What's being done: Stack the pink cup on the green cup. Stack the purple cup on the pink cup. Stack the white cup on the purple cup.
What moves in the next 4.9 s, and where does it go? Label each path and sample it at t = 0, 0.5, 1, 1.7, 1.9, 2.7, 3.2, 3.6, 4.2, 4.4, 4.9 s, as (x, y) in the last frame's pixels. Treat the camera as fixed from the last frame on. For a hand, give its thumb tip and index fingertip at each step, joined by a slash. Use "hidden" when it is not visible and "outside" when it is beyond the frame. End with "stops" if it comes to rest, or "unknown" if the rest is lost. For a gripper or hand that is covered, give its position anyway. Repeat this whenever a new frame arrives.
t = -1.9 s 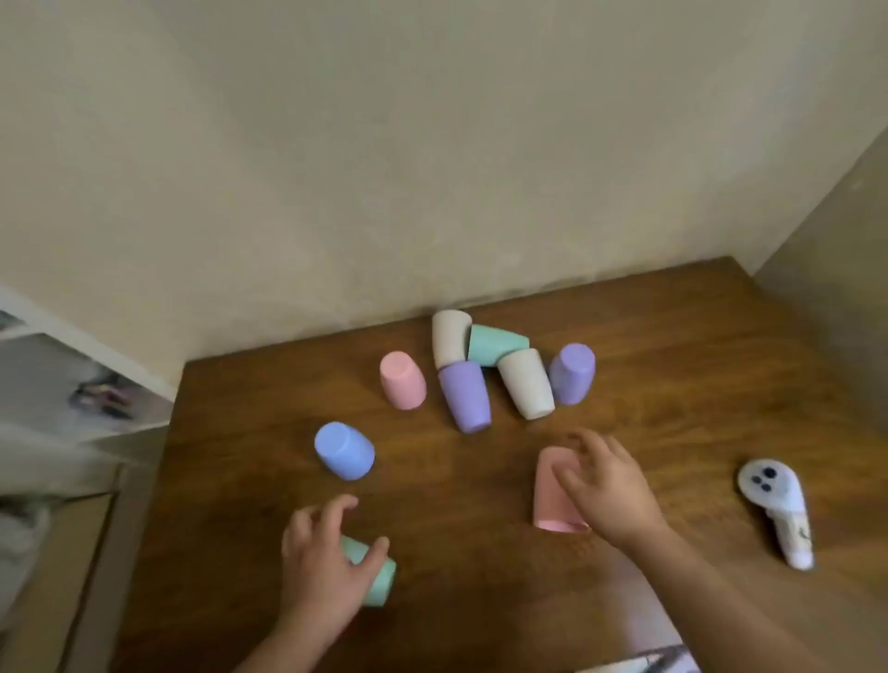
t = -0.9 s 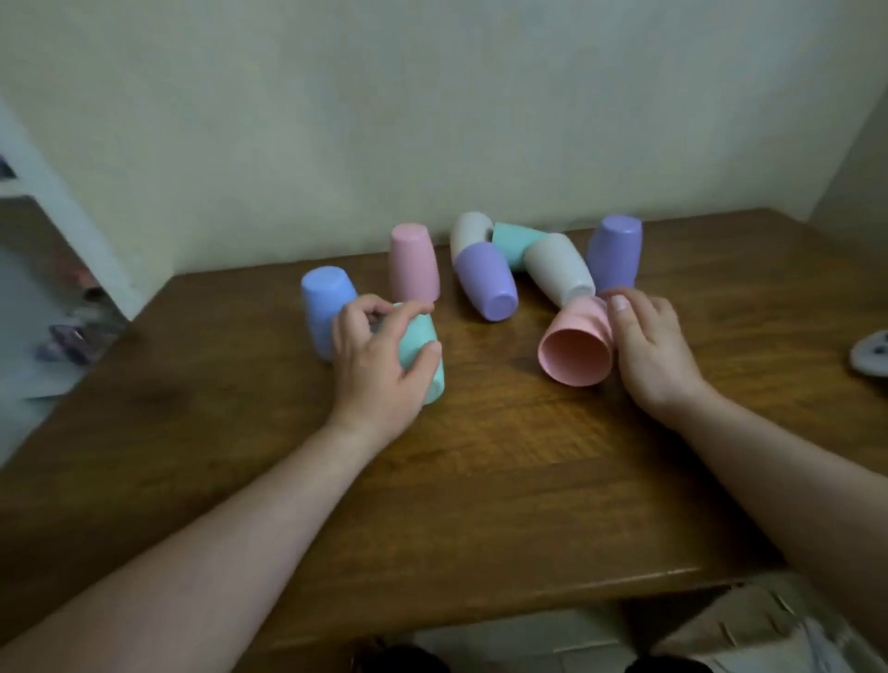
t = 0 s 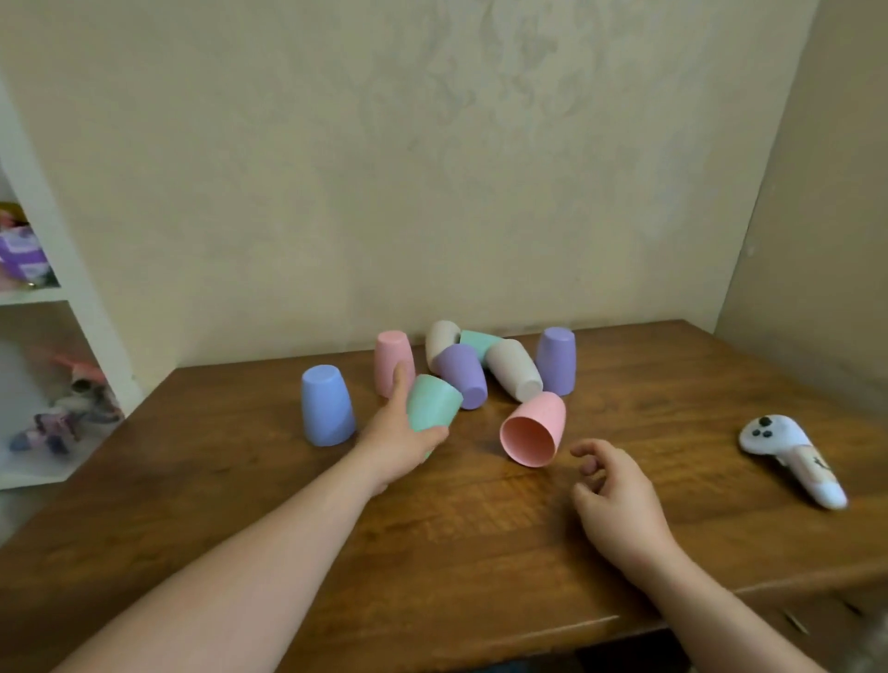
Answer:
green plastic cup: (431, 407) (423, 410) (424, 423) (407, 422) (404, 422) (404, 420) (402, 423) (400, 421) (409, 415) stops
pink plastic cup: (534, 429) (530, 438) (442, 353) (406, 382) stops
purple plastic cup: (462, 376) (462, 376) (462, 376) (460, 374) (451, 366) (466, 407) (404, 318) (395, 343) stops
white plastic cup: (515, 369) (515, 369) (515, 369) (515, 369) (515, 369) (515, 369) (515, 369) (515, 369) (515, 369) (497, 381) (474, 332)
left hand: (446, 432)/(402, 358) (450, 441)/(409, 395) (453, 450)/(417, 398) (432, 450)/(399, 393) (429, 449)/(397, 391) (428, 446)/(393, 391) (428, 441)/(398, 396) stops
right hand: (581, 488)/(567, 456) (555, 457)/(509, 405) (420, 351)/(442, 327) (467, 376)/(477, 354) (439, 380)/(470, 351) (459, 424)/(467, 393) (387, 351)/(413, 295) (399, 388)/(416, 343) (488, 402)/(512, 387) (499, 413)/(517, 379) (447, 324)/(481, 317)

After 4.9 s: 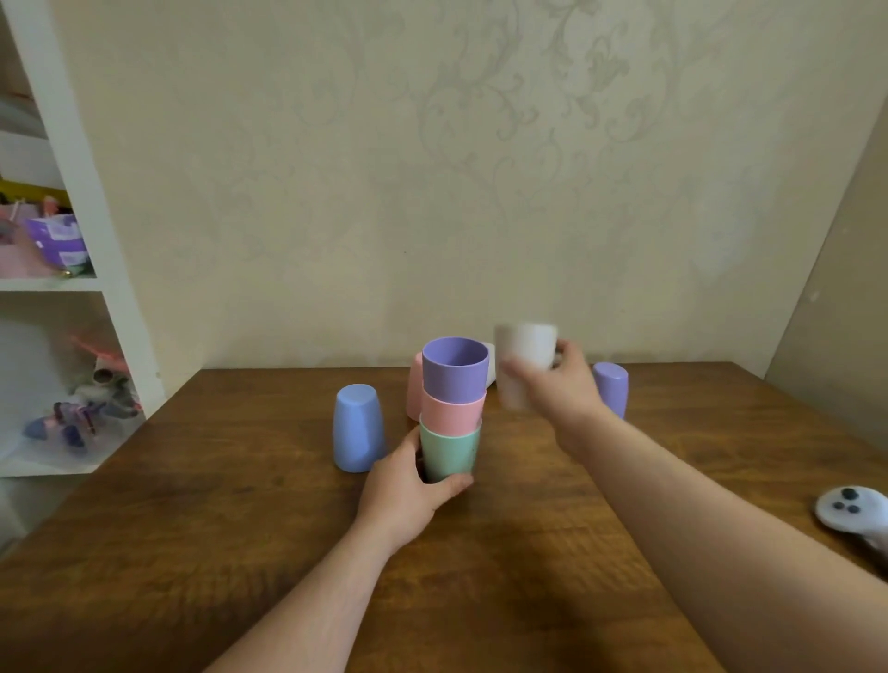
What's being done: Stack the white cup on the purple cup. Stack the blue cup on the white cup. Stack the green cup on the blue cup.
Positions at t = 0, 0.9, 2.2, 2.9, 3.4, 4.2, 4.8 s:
white plastic cup: (524, 364) (462, 338) stops
blue plastic cup: (358, 427) (358, 427) (339, 432) (470, 275) (461, 294) stops
green plastic cup: (534, 375) (534, 375) (534, 375) (534, 375) (534, 375) (496, 394) (553, 232)
left hand: (472, 475)/(438, 429) (472, 473)/(441, 428) (336, 430)/(347, 422) (493, 305)/(468, 272) (477, 367)/(451, 307) (462, 456)/(421, 418) (463, 454)/(427, 420)
right hand: (502, 354)/(533, 348) (443, 364)/(465, 331) (434, 480)/(458, 431) (433, 479)/(456, 432) (435, 480)/(455, 435) (484, 405)/(528, 386) (528, 242)/(569, 211)

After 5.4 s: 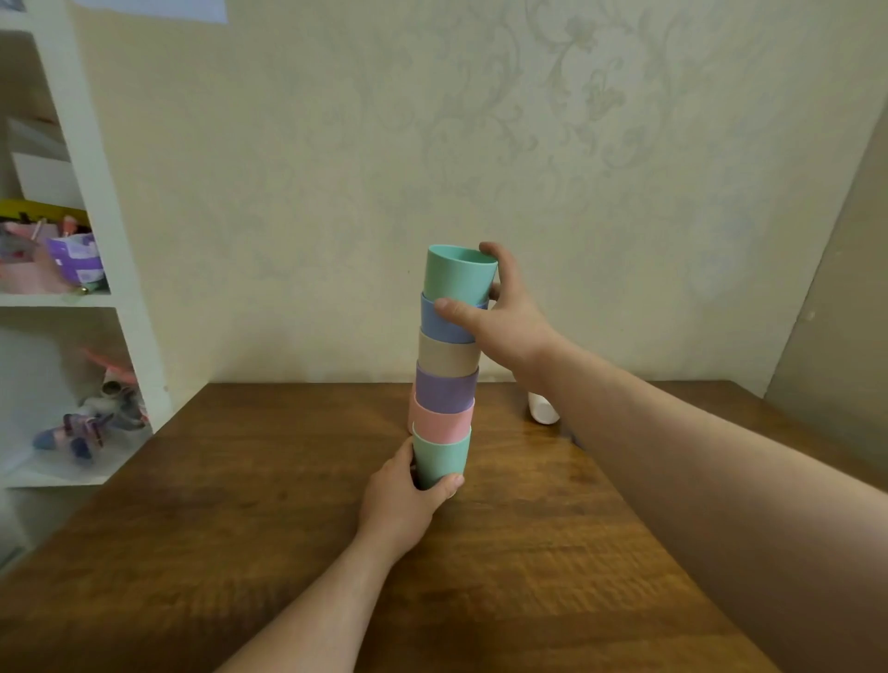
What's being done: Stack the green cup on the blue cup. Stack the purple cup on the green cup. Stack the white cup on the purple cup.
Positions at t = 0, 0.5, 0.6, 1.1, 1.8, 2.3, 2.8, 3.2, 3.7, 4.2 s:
green plastic cup: (440, 459) (450, 454) (454, 453) (456, 453) (453, 456) (452, 455) (453, 445) (452, 440) (452, 440) (455, 447)
white plastic cup: (448, 355) (448, 355) (448, 355) (448, 355) (448, 355) (448, 355) (448, 355) (448, 355) (448, 355) (470, 348)
purple plastic cup: (606, 415) (606, 415) (606, 415) (600, 441) (576, 227) (475, 227) stops
white plastic cup: (542, 405) (542, 405) (542, 405) (542, 405) (542, 405) (542, 405) (542, 405) (506, 385) (512, 401) (540, 465)
left hand: (460, 472)/(424, 434) (465, 467)/(428, 436) (468, 464)/(430, 438) (469, 463)/(429, 436) (468, 463)/(432, 432) (469, 465)/(428, 433) (474, 462)/(435, 414) (470, 459)/(436, 428) (474, 459)/(437, 425) (491, 317)/(414, 287)
right hand: (437, 304)/(480, 248) (538, 408)/(536, 331) (581, 413)/(570, 354) (584, 436)/(588, 410) (544, 227)/(572, 213) (444, 248)/(485, 207) (448, 264)/(503, 201) (509, 376)/(518, 364) (509, 427)/(529, 398) (514, 480)/(550, 465)

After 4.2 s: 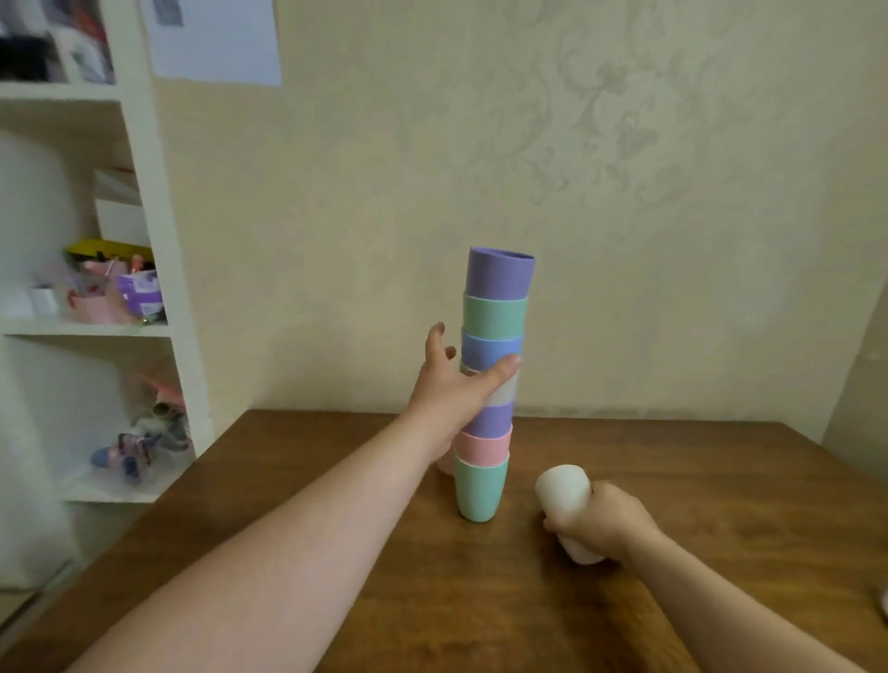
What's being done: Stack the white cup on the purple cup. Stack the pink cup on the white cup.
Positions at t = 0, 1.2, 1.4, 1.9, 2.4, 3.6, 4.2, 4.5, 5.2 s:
green plastic cup: (479, 490) (479, 490) (479, 490) (479, 490) (479, 490) (505, 474) (498, 516) (500, 534) (506, 529)
white plastic cup: (498, 389) (499, 393) (499, 391) (496, 390) (491, 385) (502, 413) stops
white plastic cup: (570, 511) (522, 227) (513, 227) (513, 234) (519, 241) stops
pink plastic cup: (447, 459) hidden hidden hidden hidden (421, 443) (399, 411) (406, 278) (543, 172)
left hand: (519, 360)/(444, 325) (526, 397)/(496, 366) (525, 396)/(496, 364) (522, 392)/(492, 363) (521, 389)/(488, 364) (436, 433)/(428, 418) (423, 413)/(391, 400) (432, 270)/(409, 278) (568, 196)/(518, 118)
right hand: (543, 525)/(582, 509) (495, 240)/(522, 230) (486, 244)/(510, 221) (490, 261)/(508, 232) (472, 295)/(490, 272) (478, 503)/(502, 452) (471, 542)/(495, 490) (467, 558)/(496, 496) (471, 554)/(499, 483)

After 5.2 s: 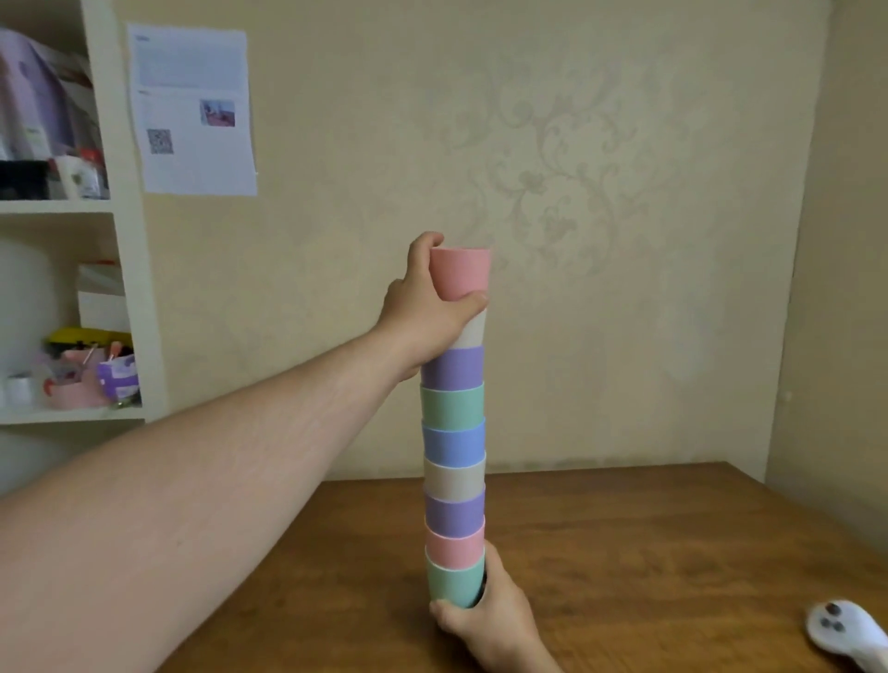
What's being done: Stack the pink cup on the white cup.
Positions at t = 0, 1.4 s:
green plastic cup: (455, 581) (450, 601)
left hand: (482, 293)/(441, 235) (476, 377)/(443, 339)
right hand: (429, 613)/(456, 541) (430, 436)/(448, 413)

